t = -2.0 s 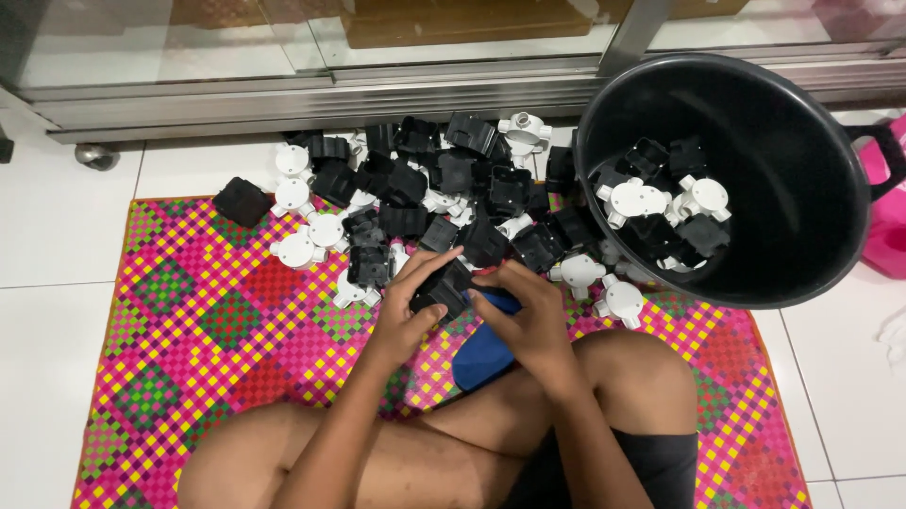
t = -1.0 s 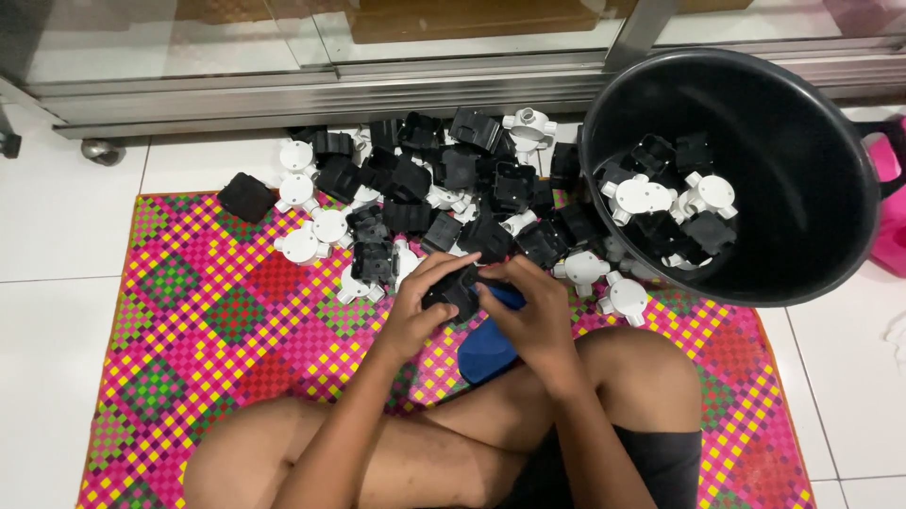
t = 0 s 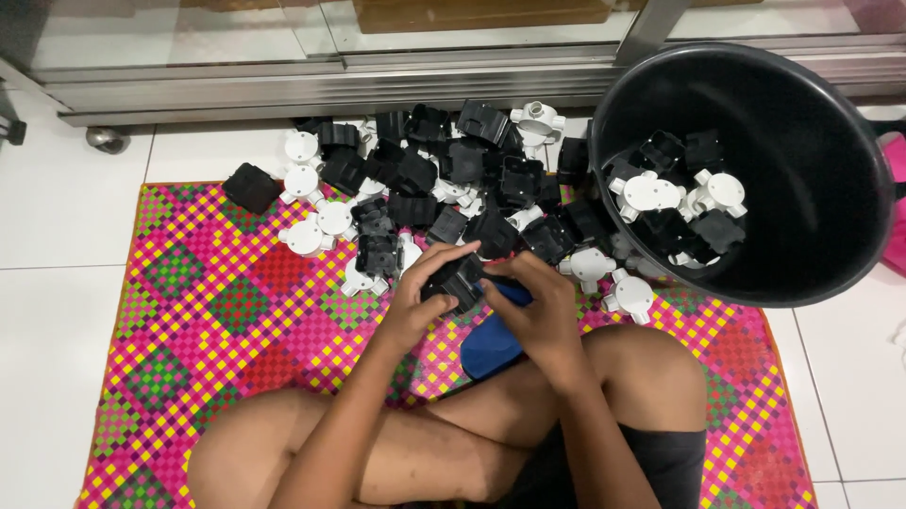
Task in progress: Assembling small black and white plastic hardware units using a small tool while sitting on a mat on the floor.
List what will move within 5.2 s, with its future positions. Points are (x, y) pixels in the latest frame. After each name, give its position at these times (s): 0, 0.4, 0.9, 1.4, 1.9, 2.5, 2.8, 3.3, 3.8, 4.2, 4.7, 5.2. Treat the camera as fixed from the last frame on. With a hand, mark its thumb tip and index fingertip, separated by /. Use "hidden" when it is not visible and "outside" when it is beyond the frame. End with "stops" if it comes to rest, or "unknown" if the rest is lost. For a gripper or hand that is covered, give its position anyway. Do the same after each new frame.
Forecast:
black square plastic box: (457, 283) (459, 284) (461, 285) (460, 286) (462, 269) (463, 273) (465, 269) (467, 267) (463, 267) (458, 261) stops
left hand: (456, 302)/(479, 245) (458, 306)/(481, 248) (462, 307)/(484, 249) (463, 308)/(480, 248) (468, 280)/(462, 233) (482, 298)/(470, 236) (476, 291)/(462, 232) (479, 296)/(464, 235) (480, 294)/(462, 236) (477, 290)/(454, 232) stops
right hand: (483, 283)/(484, 272) (483, 282)/(484, 274) (482, 282)/(482, 275) (481, 285)/(481, 275) (491, 271)/(491, 261) (490, 274)/(485, 265) (496, 269)/(495, 259) (493, 271)/(492, 263) (489, 273)/(488, 265) stops

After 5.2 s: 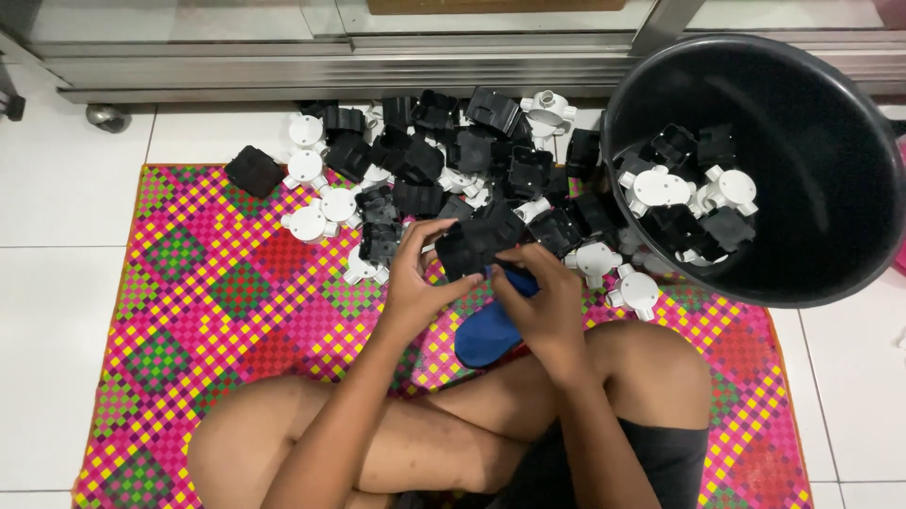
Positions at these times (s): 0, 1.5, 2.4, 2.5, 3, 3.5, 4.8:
black square plastic box: (462, 252) (470, 243) (464, 244) (467, 250) (458, 258) (450, 261) (461, 273)
left hand: (482, 280)/(456, 222) (481, 274)/(457, 219) (469, 268)/(456, 214) (455, 260)/(461, 212) (454, 251)/(466, 226) (435, 254)/(458, 228) (450, 280)/(475, 253)

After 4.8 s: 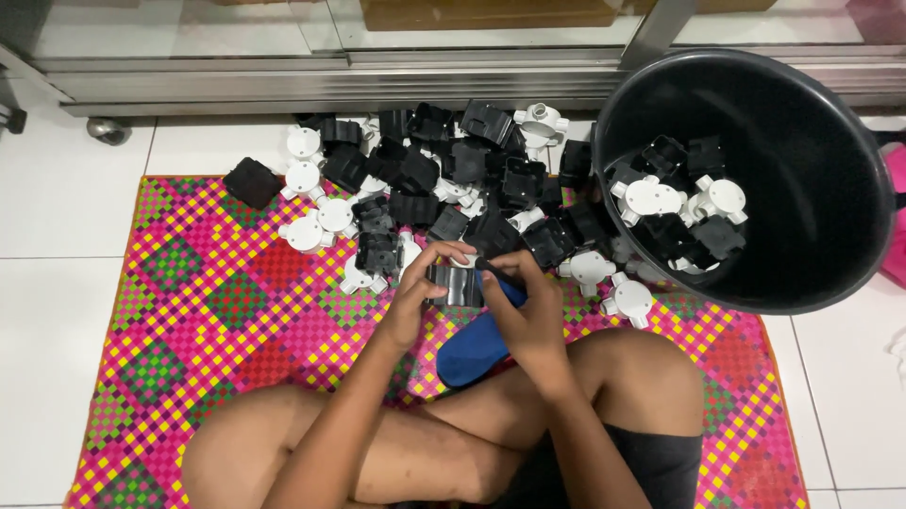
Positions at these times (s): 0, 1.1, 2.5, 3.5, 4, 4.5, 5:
black square plastic box: (454, 284) (451, 283) (447, 278) (443, 282) (443, 273) (432, 262) (437, 262)
left hand: (444, 292)/(468, 265) (448, 293)/(466, 257) (427, 276)/(451, 238) (419, 259)/(462, 249) (422, 259)/(454, 249) (408, 247)/(444, 232) (427, 254)/(455, 237)
right hand: (487, 278)/(488, 269) (484, 277)/(483, 270) (479, 283)/(480, 278) (479, 278)/(476, 274) (482, 273)/(479, 266) (500, 268)/(501, 261) (468, 275)/(472, 270)

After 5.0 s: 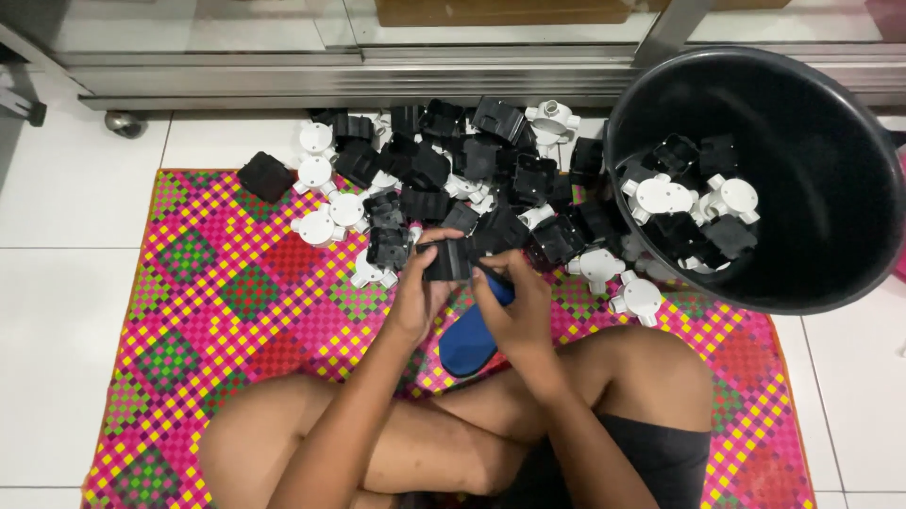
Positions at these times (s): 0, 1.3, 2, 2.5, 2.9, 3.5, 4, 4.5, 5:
black square plastic box: (446, 260) (458, 262) (467, 261) (463, 260) (458, 260) (464, 270) (465, 269) (460, 270) (459, 263)
left hand: (436, 252)/(464, 235) (446, 251)/(458, 241) (454, 250)/(469, 231) (449, 247)/(468, 231) (446, 248)/(462, 229) (452, 254)/(468, 233) (460, 258)/(468, 233) (447, 250)/(462, 230) (461, 260)/(461, 226)
right hand: (477, 274)/(481, 269) (491, 278)/(490, 269) (499, 271)/(500, 263) (499, 268)/(498, 260) (499, 267)/(497, 261) (495, 268)/(496, 258) (503, 265)/(502, 255) stops

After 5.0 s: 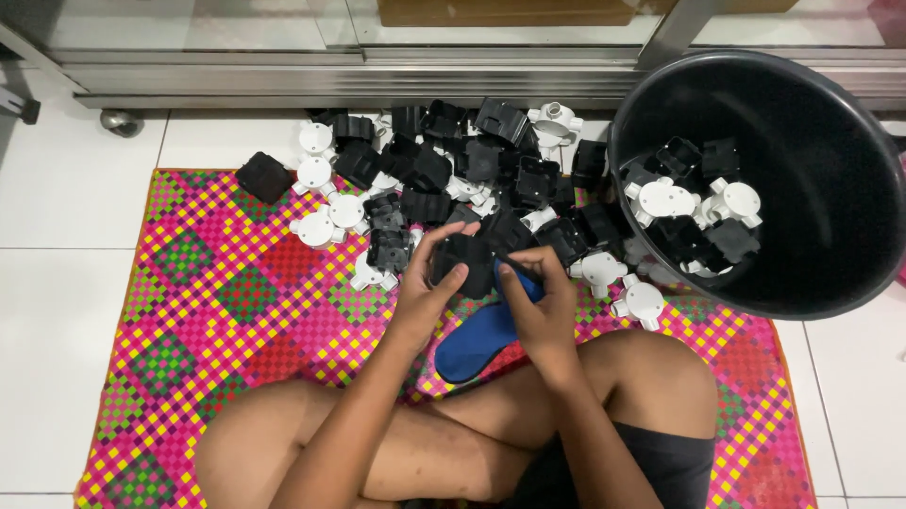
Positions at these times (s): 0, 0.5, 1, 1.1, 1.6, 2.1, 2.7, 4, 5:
left hand: (465, 262)/(465, 227) (450, 260)/(450, 220) (457, 268)/(474, 237) (456, 267)/(473, 237) (455, 265)/(470, 232) (449, 265)/(472, 242) (447, 268)/(474, 244) (445, 252)/(458, 257) (445, 255)/(458, 255)
right hand: (506, 269)/(506, 263) (515, 269)/(513, 258) (470, 292)/(471, 280) (469, 294)/(471, 286) (469, 290)/(464, 277) (463, 299)/(455, 296) (461, 296)/(455, 302) (479, 284)/(464, 287) (475, 282)/(478, 292)

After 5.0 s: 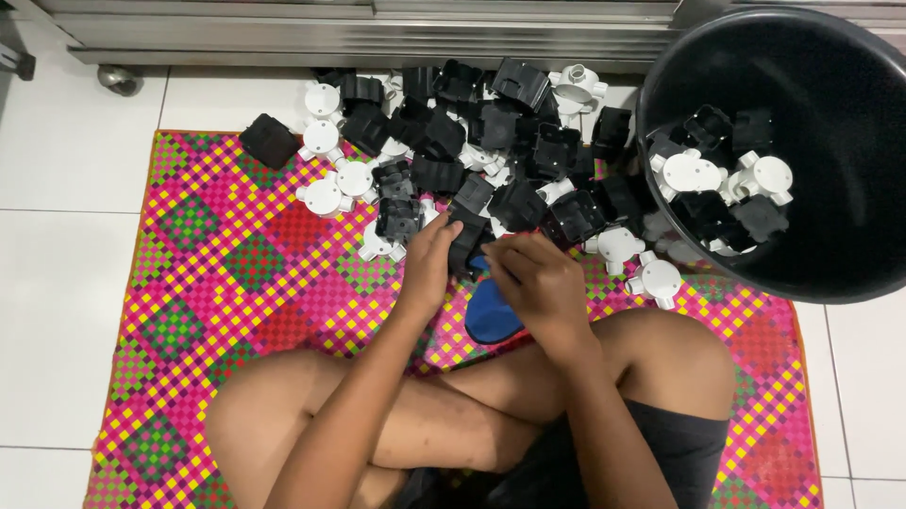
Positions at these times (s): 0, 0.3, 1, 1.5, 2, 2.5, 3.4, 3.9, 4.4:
black square plastic box: (467, 242) (474, 240) (466, 238) (467, 240) (474, 239) (474, 238) (482, 258) stops
blue and black pad-shaped tool: (494, 305) (491, 302) (491, 297) (492, 297) (499, 294) (502, 291) (501, 295) (505, 295) (512, 293)
left hand: (455, 223)/(469, 224) (464, 228)/(482, 208) (446, 214)/(466, 233) (448, 212)/(467, 229) (457, 219)/(469, 228) (471, 221)/(471, 221) (482, 229)/(483, 248) stops
right hand: (487, 252)/(491, 263) (497, 244)/(495, 249) (494, 252)/(488, 244) (502, 251)/(492, 246) (511, 248)/(499, 245) (512, 247)/(502, 239) (509, 243)/(508, 230) (516, 244)/(538, 243) (515, 249)/(542, 248)

